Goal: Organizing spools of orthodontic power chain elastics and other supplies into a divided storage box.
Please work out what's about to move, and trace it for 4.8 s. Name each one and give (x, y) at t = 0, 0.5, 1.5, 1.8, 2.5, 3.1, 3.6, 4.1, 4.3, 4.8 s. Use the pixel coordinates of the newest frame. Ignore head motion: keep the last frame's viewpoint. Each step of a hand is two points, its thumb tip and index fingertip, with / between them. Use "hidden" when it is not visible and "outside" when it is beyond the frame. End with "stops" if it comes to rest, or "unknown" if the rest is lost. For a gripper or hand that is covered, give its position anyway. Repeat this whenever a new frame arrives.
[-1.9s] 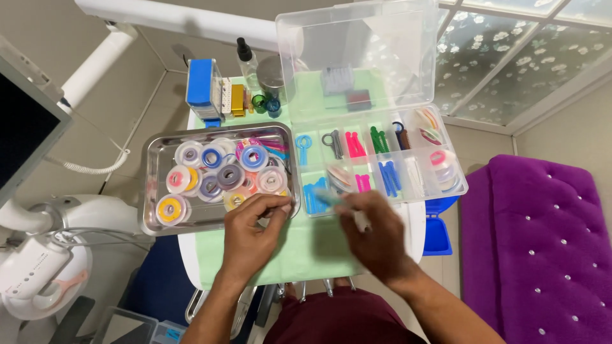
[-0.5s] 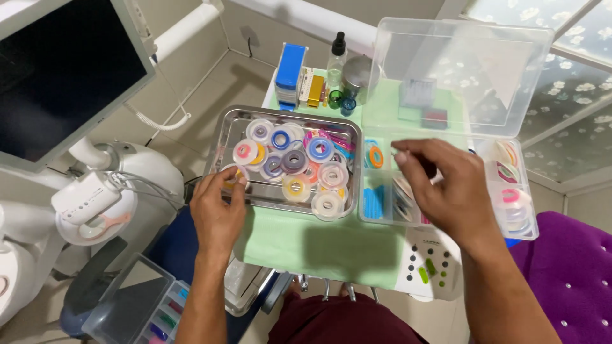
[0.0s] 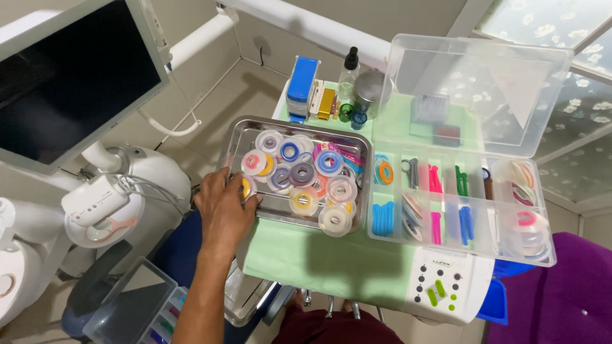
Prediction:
yellow power chain spool: (245, 187) (254, 185) (359, 180) (364, 184) (369, 193) (373, 203) (367, 199) (367, 200) (365, 202) (354, 208)
left hand: (258, 198)/(241, 175) (273, 192)/(247, 159) (343, 183)/(348, 163) (352, 189)/(356, 168) (363, 198)/(362, 172) (364, 209)/(362, 189) (356, 206)/(349, 181) (357, 213)/(345, 187) (356, 212)/(344, 184) (352, 210)/(350, 187)

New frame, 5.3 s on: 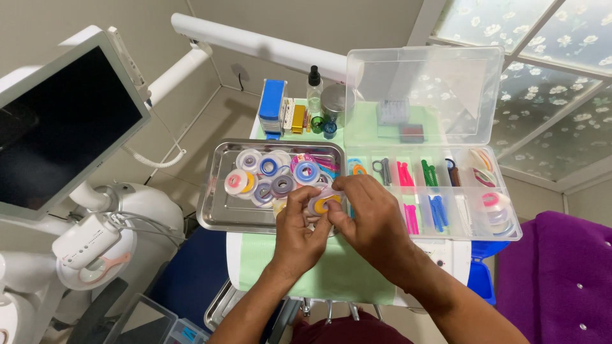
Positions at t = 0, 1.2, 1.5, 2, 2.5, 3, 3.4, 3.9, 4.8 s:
yellow power chain spool: (326, 203) (335, 207) (359, 194) (359, 180) (360, 167) (356, 169) (358, 166) stops
dark blue power chain spool: (268, 166) (268, 166) (268, 166) (268, 166) (268, 166) (268, 166) (268, 166) (272, 167) (356, 191)
left hand: (332, 211)/(318, 190) (329, 215)/(334, 198) (317, 206)/(321, 197) (266, 189)/(264, 179) (237, 189)/(235, 181) (229, 186)/(223, 177) (247, 199)/(236, 171) (271, 171)/(275, 145) (352, 200)/(345, 181)
right hand: (332, 208)/(337, 186) (347, 214)/(348, 197) (366, 210)/(364, 200) (353, 169)/(354, 160) (365, 169)/(363, 159) (351, 173)/(352, 159) (355, 179)/(352, 164) (345, 187)/(350, 175) (363, 197)/(372, 179)

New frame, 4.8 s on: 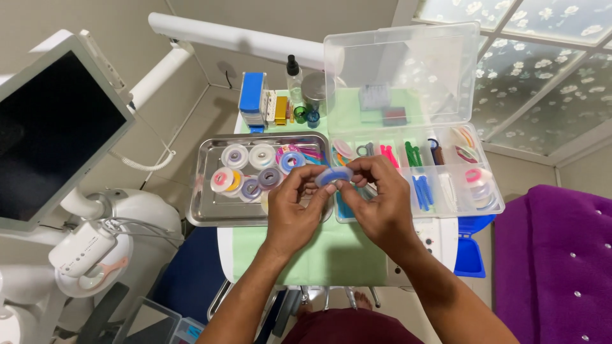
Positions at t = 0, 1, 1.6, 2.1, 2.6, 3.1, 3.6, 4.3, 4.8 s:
dark blue power chain spool: (334, 178) (345, 184) (349, 189) (349, 186) (347, 186) (354, 196) (375, 153) (356, 162) (354, 155)
left hand: (332, 187)/(323, 169) (345, 198)/(344, 170) (345, 198)/(344, 180) (339, 195)/(341, 175) (334, 189)/(338, 170) (335, 201)/(333, 182) (285, 181)/(283, 168) (224, 197)/(218, 178) (231, 203)/(218, 171)
right hand: (342, 183)/(350, 165) (349, 192)/(361, 178) (355, 197)/(361, 178) (353, 192)/(364, 178) (359, 193)/(358, 169) (365, 206)/(366, 185) (378, 155)/(382, 143) (363, 157)/(372, 147) (340, 176)/(346, 167)

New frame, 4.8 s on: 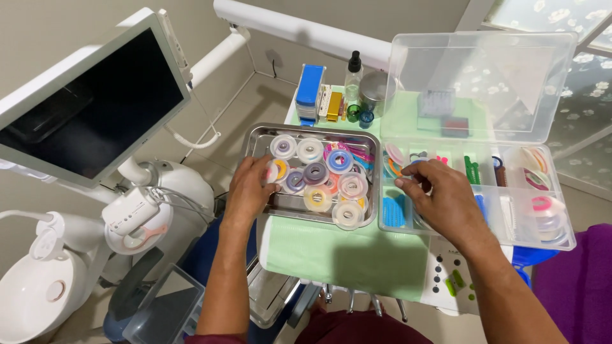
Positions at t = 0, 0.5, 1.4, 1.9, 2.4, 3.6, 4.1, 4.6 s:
pink power chain spool: (271, 171) (306, 173) (399, 177) (399, 184) (407, 178) (403, 182) (402, 195) (400, 193)
yellow and white spool with pink center: (280, 170) (287, 161) (269, 180) stops
left hand: (279, 190)/(271, 157) (296, 177)/(290, 144) (392, 186)/(391, 158) (388, 189)/(392, 155) (393, 190)/(393, 167) (388, 185)/(396, 166) (394, 188)/(404, 177) (392, 186)/(402, 177)
right hand: (399, 181)/(407, 173) (386, 188)/(391, 177) (407, 180)/(422, 169) (403, 190)/(413, 176) (413, 179)/(426, 168) (418, 187)/(423, 168) (409, 200)/(419, 175) (426, 192)/(421, 184)

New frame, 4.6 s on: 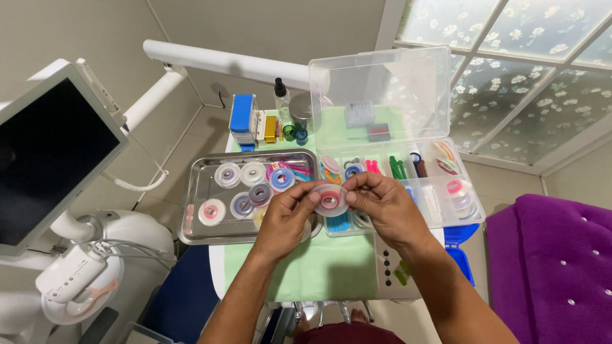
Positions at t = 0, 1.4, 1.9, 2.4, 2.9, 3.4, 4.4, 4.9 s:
pink power chain spool: (329, 200) (350, 160) (343, 165) (350, 159) stops
gray power chain spool: (260, 194) (260, 194) (260, 194) (248, 194) (286, 187) (297, 186) (322, 185) (328, 187)
left hand: (318, 194)/(328, 185) (247, 212)/(248, 202) (237, 216)/(225, 194) (252, 201)/(252, 169) (282, 191)/(285, 179) (279, 196)/(276, 173) (320, 197)/(313, 172) (326, 196)/(321, 182)
right hand: (349, 195)/(344, 188) (350, 156)/(356, 148) (338, 169)/(340, 159) (318, 188)/(319, 175) (303, 205)/(297, 194) (302, 208)/(299, 193) (328, 192)/(334, 172) (333, 195)/(345, 179)

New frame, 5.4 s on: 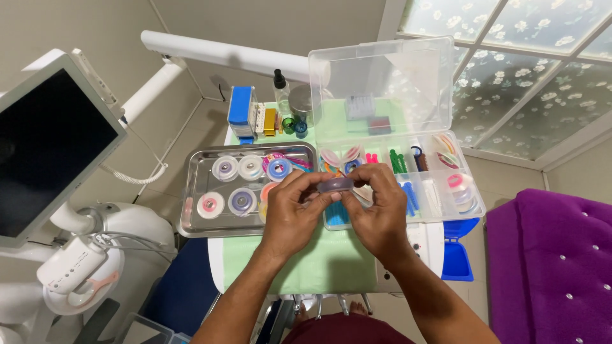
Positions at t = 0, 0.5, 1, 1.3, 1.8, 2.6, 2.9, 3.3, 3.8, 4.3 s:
gray power chain spool: (335, 185) (334, 185) (342, 182) (341, 186) (342, 190) (343, 186) (346, 178) (346, 182) (351, 176) (330, 195)
left hand: (337, 196)/(331, 179) (337, 195)/(327, 175) (339, 195)/(336, 171) (340, 195)/(338, 183) (344, 200)/(341, 184) (339, 195)/(340, 177) (342, 196)/(338, 169) (337, 190)/(341, 175) (336, 186)/(340, 167) (322, 205)/(323, 189)
right hand: (341, 189)/(352, 178) (341, 193)/(345, 178) (342, 190)/(355, 173) (338, 195)/(354, 180) (344, 196)/(355, 184) (340, 195)/(356, 176) (343, 190)/(358, 173) (344, 195)/(359, 174) (351, 185)/(364, 166) (346, 209)/(348, 193)

